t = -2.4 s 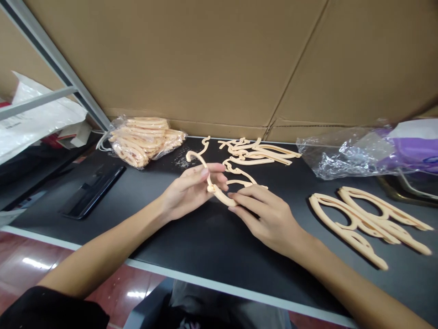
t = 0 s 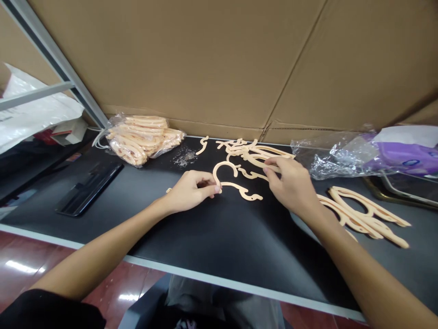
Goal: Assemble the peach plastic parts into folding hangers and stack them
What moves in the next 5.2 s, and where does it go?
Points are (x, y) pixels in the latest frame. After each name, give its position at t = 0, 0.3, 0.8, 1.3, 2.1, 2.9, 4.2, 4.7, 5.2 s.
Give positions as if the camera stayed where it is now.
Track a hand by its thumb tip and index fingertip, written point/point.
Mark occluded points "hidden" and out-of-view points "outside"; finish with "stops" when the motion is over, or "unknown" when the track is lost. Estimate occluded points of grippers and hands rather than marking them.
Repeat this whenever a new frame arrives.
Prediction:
peach plastic hanger arm: (190, 188) (188, 187) (187, 187) (190, 190) hidden (197, 199) (199, 192) (201, 191) (200, 195)
peach plastic hanger arm: (263, 164) (268, 173) (265, 176) (257, 188) (254, 185) (250, 191) (258, 181) stops
left hand: (222, 190)/(219, 195) (221, 186)/(218, 190) (220, 183)/(218, 188) (224, 192)/(225, 191) (225, 191)/(225, 195) (215, 187)/(224, 191) (225, 198)/(223, 201) (223, 200)/(223, 199) (223, 194)/(221, 205)
right hand: (267, 170)/(262, 167) (272, 174)/(267, 176) (268, 178)/(272, 173) (251, 194)/(256, 183) (237, 192)/(234, 189) (239, 196)/(235, 188) (243, 187)/(242, 189) (243, 187)/(242, 187) (245, 186)/(245, 186)

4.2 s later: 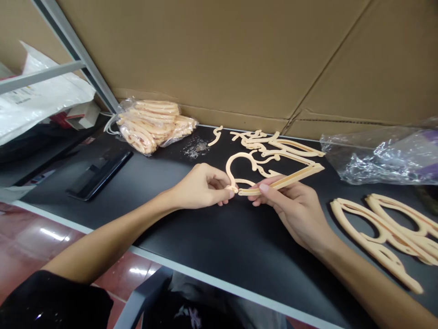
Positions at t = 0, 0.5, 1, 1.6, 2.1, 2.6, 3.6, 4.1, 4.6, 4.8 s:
peach plastic hanger hook: (233, 157) (235, 158) (237, 163) (238, 166) (238, 166) (237, 165) (237, 158) stops

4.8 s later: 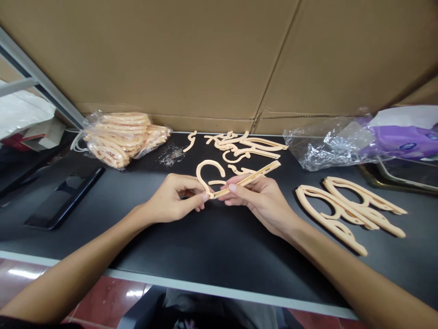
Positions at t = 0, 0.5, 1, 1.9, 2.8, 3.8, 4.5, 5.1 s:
peach plastic hanger hook: (203, 163) (194, 148) (192, 152) (200, 197) (229, 240) (223, 235) (223, 242) (221, 176)
peach plastic hanger arm: hidden (184, 199) (201, 217) (243, 234) stops
peach plastic hanger arm: (247, 180) (248, 180) (237, 183) (231, 202) (234, 199) hidden (241, 198) (234, 196)
left hand: (211, 198)/(211, 201) (205, 182)/(212, 180) (200, 175)/(201, 167) (213, 196)/(206, 185) (222, 211)/(212, 220) (212, 206)/(201, 214) (219, 213)/(209, 224) (204, 174)/(209, 180)
right hand: (229, 186)/(227, 184) (230, 185)/(229, 185) (228, 187)/(226, 182) (220, 201)/(213, 195) (232, 198)/(221, 195) (228, 202)/(219, 203) (241, 204)/(231, 208) (227, 203)/(224, 206)

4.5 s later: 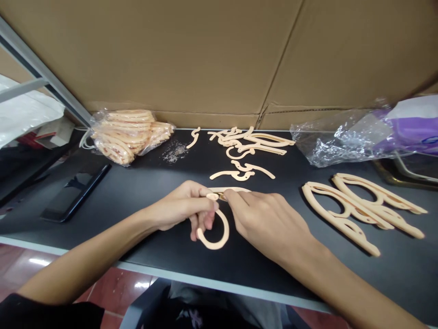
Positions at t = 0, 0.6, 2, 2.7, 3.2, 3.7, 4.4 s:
peach plastic hanger hook: (224, 238) (223, 171) (202, 157) (212, 164) (216, 177) (206, 187) (210, 191)
peach plastic hanger arm: (243, 195) (236, 192) (239, 196) (238, 207) (245, 217) (245, 215) (241, 218)
left hand: (220, 209)/(210, 219) (206, 169)/(211, 176) (212, 182)/(212, 176) (216, 194)/(217, 191) (220, 202)/(221, 203) (217, 204)/(223, 203) (218, 210)/(226, 211)
right hand: (243, 201)/(233, 205) (229, 200)/(226, 202) (233, 191)/(229, 199) (229, 203)/(221, 208) (231, 206)/(234, 225) (239, 210)/(239, 222) (242, 217)/(240, 226)

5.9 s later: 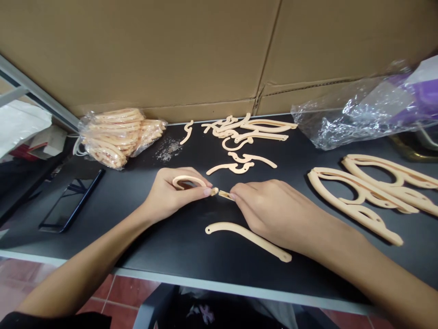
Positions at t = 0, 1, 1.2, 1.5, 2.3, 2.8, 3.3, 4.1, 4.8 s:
peach plastic hanger hook: (189, 178) (200, 191) (202, 187) (203, 173) (205, 147) (211, 153) (208, 150) (217, 160) (215, 175)
peach plastic hanger arm: (245, 202) (246, 196) (247, 201) (250, 205) (249, 213) (246, 201) (248, 197) (246, 205) (247, 210)
left hand: (214, 193)/(211, 191) (213, 197)/(220, 196) (218, 205)/(218, 206) (220, 206)/(216, 196) (207, 185)/(210, 196) (210, 190)/(213, 197) (210, 187)/(213, 195) (214, 193)/(217, 198) (210, 197)/(220, 198)
right hand: (243, 200)/(244, 209) (244, 192)/(244, 207) (226, 200)/(229, 212) (221, 197)/(223, 207) (224, 191)/(228, 207) (225, 198)/(221, 208) (227, 194)/(229, 192) (233, 195)/(241, 215) (230, 199)/(244, 218)

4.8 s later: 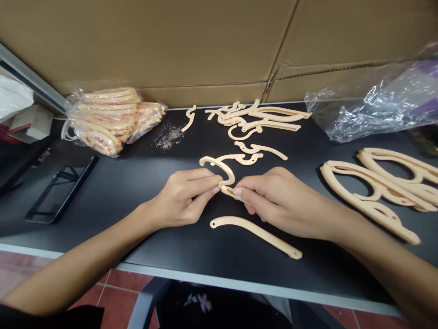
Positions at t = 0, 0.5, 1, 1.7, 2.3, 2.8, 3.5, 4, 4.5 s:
peach plastic hanger hook: (222, 165) (226, 171) (227, 173) (227, 176) (226, 173) (219, 210) (230, 165) (220, 139) (217, 133)
peach plastic hanger arm: (257, 204) (259, 207) (262, 208) (269, 211) (274, 212) (276, 211) (271, 206) (267, 184) (260, 183)
left hand: (216, 190)/(228, 191) (215, 192)/(228, 192) (216, 194)/(229, 194) (218, 193)/(231, 193) (224, 200)/(232, 198) (223, 204)/(227, 204) (224, 196)/(222, 202) (221, 182)/(211, 195) (215, 173)/(214, 182)
right hand: (238, 192)/(253, 213) (240, 193)/(258, 210) (238, 194)/(260, 209) (238, 192)/(260, 209) (236, 195)/(254, 214) (233, 198)/(253, 215) (236, 184)/(238, 199) (247, 187)/(243, 186) (239, 187)/(241, 184)

